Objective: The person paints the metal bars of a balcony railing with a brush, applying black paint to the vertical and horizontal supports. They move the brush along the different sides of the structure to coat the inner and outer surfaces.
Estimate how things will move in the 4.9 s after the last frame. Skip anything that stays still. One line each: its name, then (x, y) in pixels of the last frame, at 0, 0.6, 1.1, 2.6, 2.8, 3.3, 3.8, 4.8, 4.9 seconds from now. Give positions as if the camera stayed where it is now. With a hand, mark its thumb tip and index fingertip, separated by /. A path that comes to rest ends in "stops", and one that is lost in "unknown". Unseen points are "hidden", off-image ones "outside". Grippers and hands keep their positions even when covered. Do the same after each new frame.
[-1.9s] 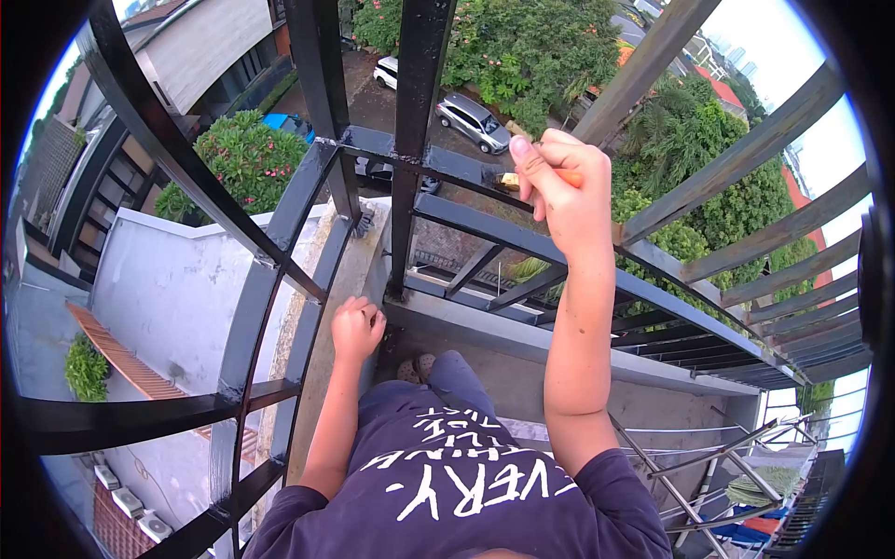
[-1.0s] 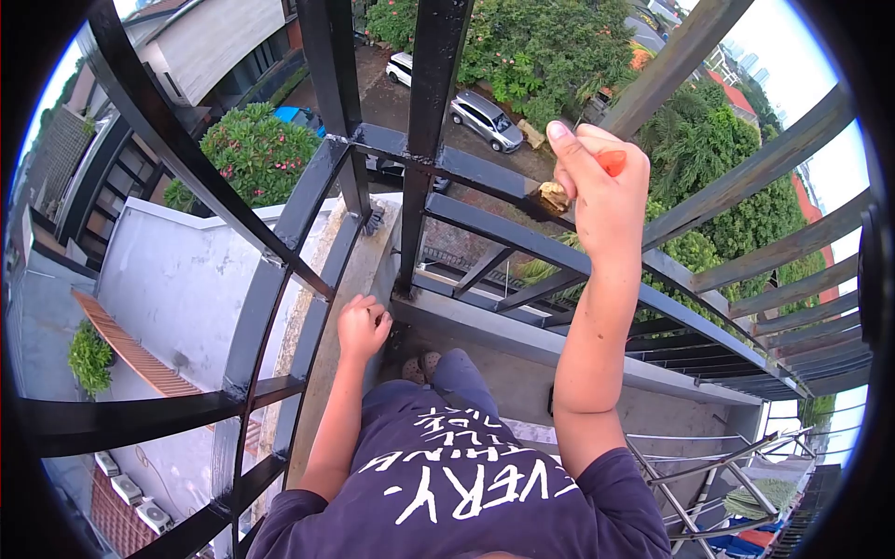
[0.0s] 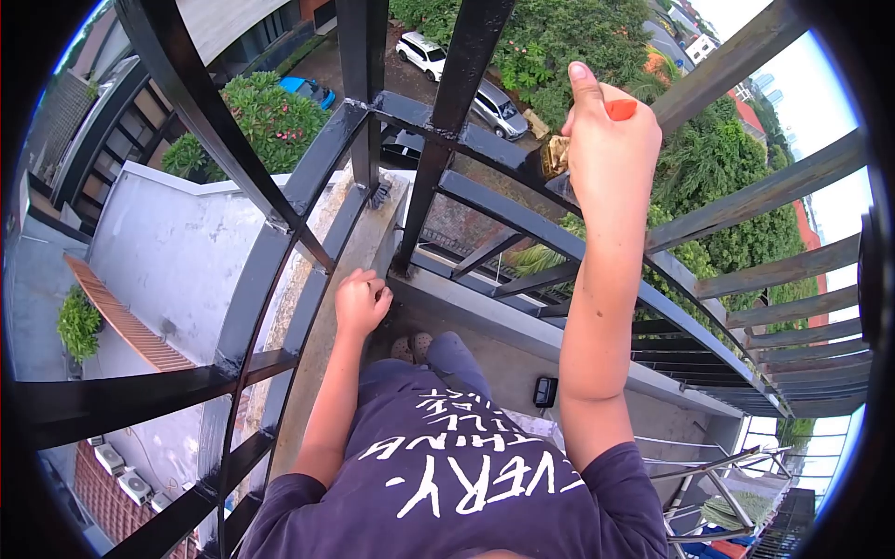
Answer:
paintbrush with orange-tipped handle: (576, 143) (607, 144) (570, 134) (523, 173) (538, 190) (549, 143) (652, 31) (593, 253) (603, 251)
right hand: (574, 69)/(579, 130) (599, 77)/(601, 138) (541, 73)/(562, 126) (501, 190)/(513, 195) (530, 192)/(531, 202) (532, 149)/(550, 151) (635, 56)/(663, 54) (576, 269)/(592, 273) (584, 271)/(600, 277)

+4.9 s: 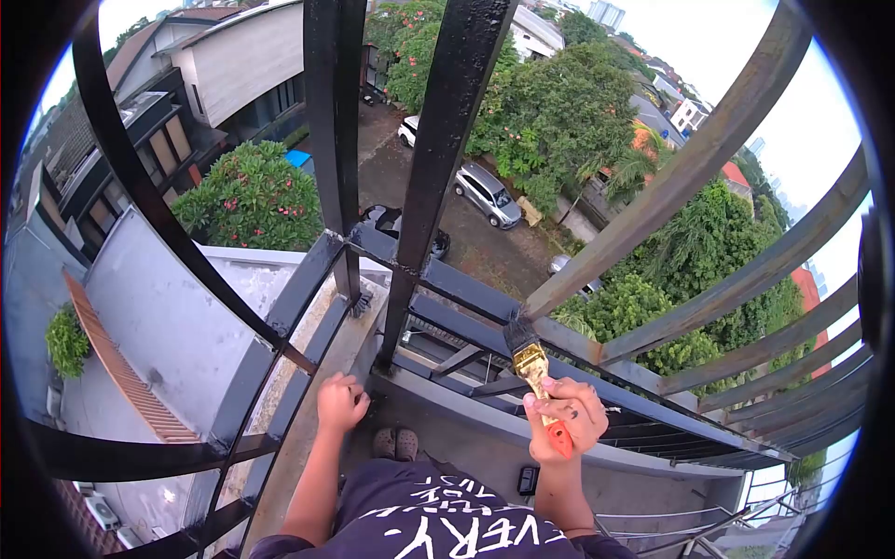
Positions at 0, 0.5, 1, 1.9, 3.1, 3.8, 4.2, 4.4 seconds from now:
paintbrush with orange-tipped handle: (538, 380) (579, 364) (576, 376) (565, 394) (562, 378) (573, 375) (591, 362) (616, 356)
left hand: (365, 399)/(356, 400) (365, 396)/(357, 397) (363, 392)/(356, 395) (364, 391)/(358, 395) (366, 391)/(360, 393) (405, 384)/(395, 385) (415, 392)/(405, 393) (418, 393)/(407, 394)
right hand: (522, 397)/(533, 404) (577, 370)/(601, 377) (574, 380)/(600, 389) (562, 408)/(577, 422) (563, 394)/(587, 420) (566, 391)/(589, 410) (588, 376)/(609, 401) (600, 370)/(619, 394)

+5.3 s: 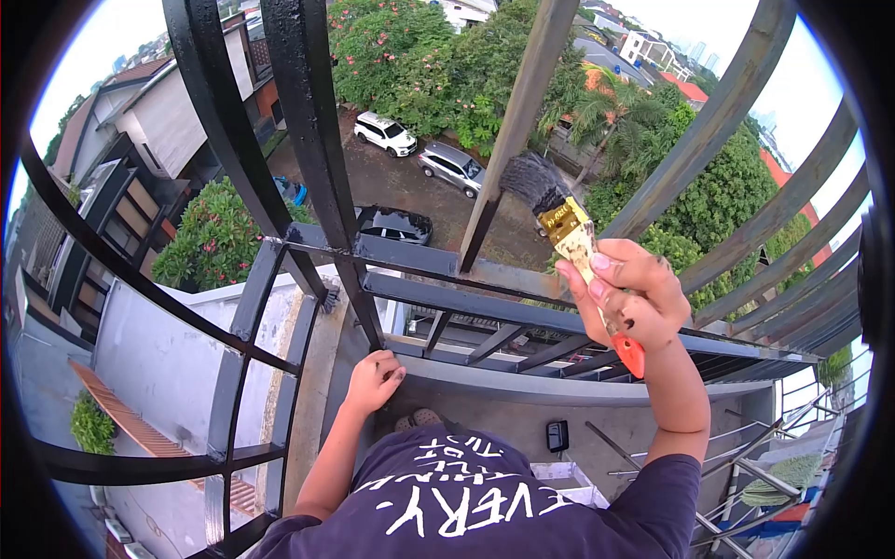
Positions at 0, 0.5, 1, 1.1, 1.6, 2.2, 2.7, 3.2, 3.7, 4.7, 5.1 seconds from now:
paintbrush with orange-tipped handle: (580, 256) (563, 272) (546, 274) (567, 256) (588, 247) (604, 227) (650, 186) (662, 148) (641, 185) (700, 96) (657, 130)
left hand: (404, 373)/(394, 375) (404, 375)/(395, 377) (402, 377)/(393, 381) (402, 375)/(392, 380) (403, 375)/(395, 378) (412, 378)/(402, 382) (438, 383)/(427, 383) (440, 333)/(429, 331) (468, 195)/(495, 141) (497, 219)/(500, 152) (485, 235)/(491, 163)
right hand: (561, 271)/(599, 301) (556, 292)/(579, 306) (558, 281)/(597, 312) (561, 264)/(599, 293) (573, 255)/(620, 269) (594, 233)/(640, 244) (634, 199)/(704, 221) (635, 184)/(703, 201) (618, 191)/(691, 202) (681, 124)/(741, 146) (645, 149)/(709, 163)

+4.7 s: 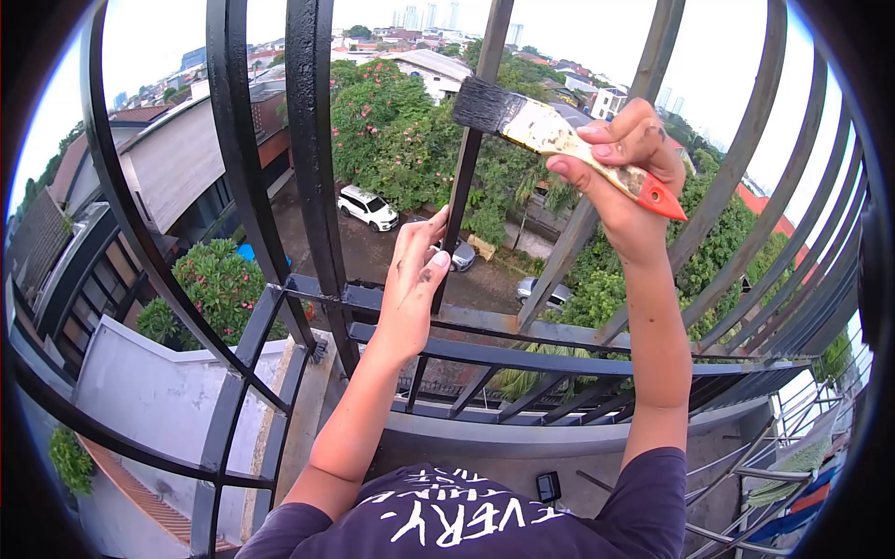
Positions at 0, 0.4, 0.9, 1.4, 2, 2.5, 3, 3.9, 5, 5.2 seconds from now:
paintbrush with orange-tipped handle: (562, 143) (548, 174) (593, 156) (535, 150) (559, 161) (562, 203) (536, 158) (583, 124) (564, 142) (517, 253)
left hand: (447, 253)/(450, 208) (440, 265)/(445, 217) (441, 272)/(445, 217) (436, 277)/(443, 225) (430, 288)/(442, 228) (428, 281)/(441, 227) (424, 276)/(439, 230) (425, 273)/(440, 229) (427, 288)/(440, 232) (415, 279)/(422, 237)
right hand: (551, 165)/(601, 166) (542, 189)/(591, 187) (578, 184)/(632, 181) (521, 172)/(545, 155) (546, 188)/(588, 178) (541, 218)/(594, 219) (526, 174)/(572, 178) (575, 153)/(632, 155) (546, 167)/(597, 173) (506, 268)/(531, 262)

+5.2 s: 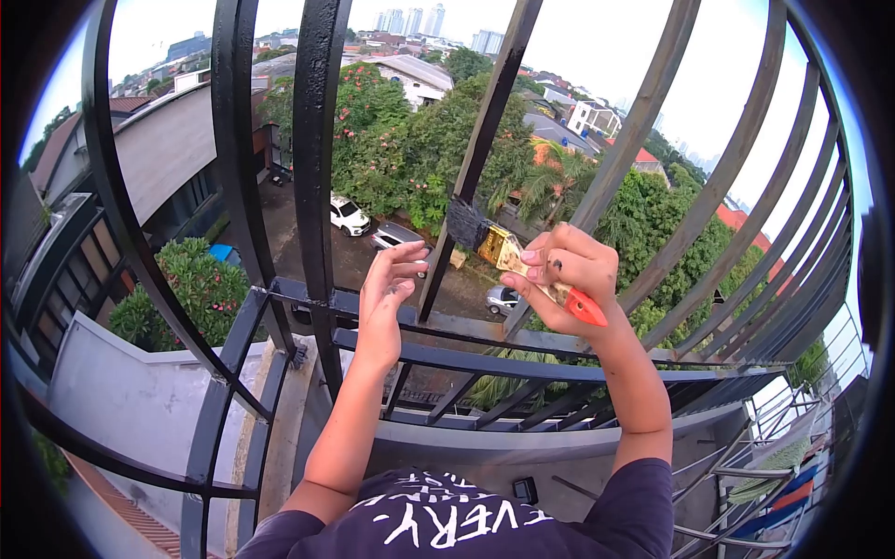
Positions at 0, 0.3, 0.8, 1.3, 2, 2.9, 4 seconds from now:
paintbrush with orange-tipped handle: (520, 263) (516, 305) (512, 338) (579, 291) hidden outside outside
left hand: (413, 286)/(419, 244) (395, 285)/(400, 247) (393, 293)/(405, 268) (404, 269)/(416, 244) unknown
right hand: (508, 277)/(534, 272) (500, 316)/(535, 308) (497, 356)/(529, 347) (572, 304)/(609, 312) unknown

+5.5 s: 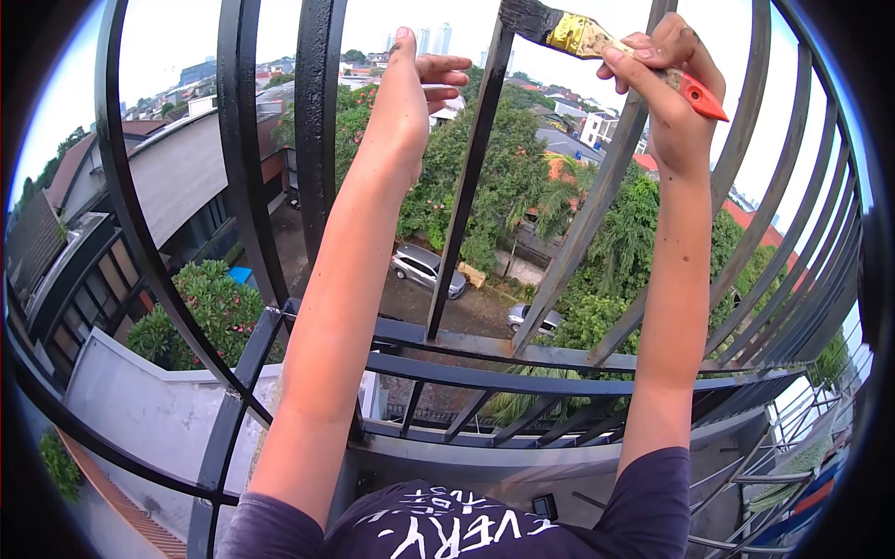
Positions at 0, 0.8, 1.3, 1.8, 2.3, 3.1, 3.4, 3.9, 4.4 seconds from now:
paintbrush with orange-tipped handle: (608, 50) (606, 77) (599, 99) (610, 89) outside outside outside outside outside
left hand: (397, 36)/(469, 65) (404, 49)/(473, 78) (395, 53)/(459, 75) (394, 45)/(456, 71) outside/(483, 6) outside/(492, 5) outside/(499, 6) outside/(504, 3) outside
right hand: (618, 51)/(649, 68) (618, 80)/(646, 91) (597, 104)/(638, 120) (618, 83)/(648, 93) outside outside outside outside unknown

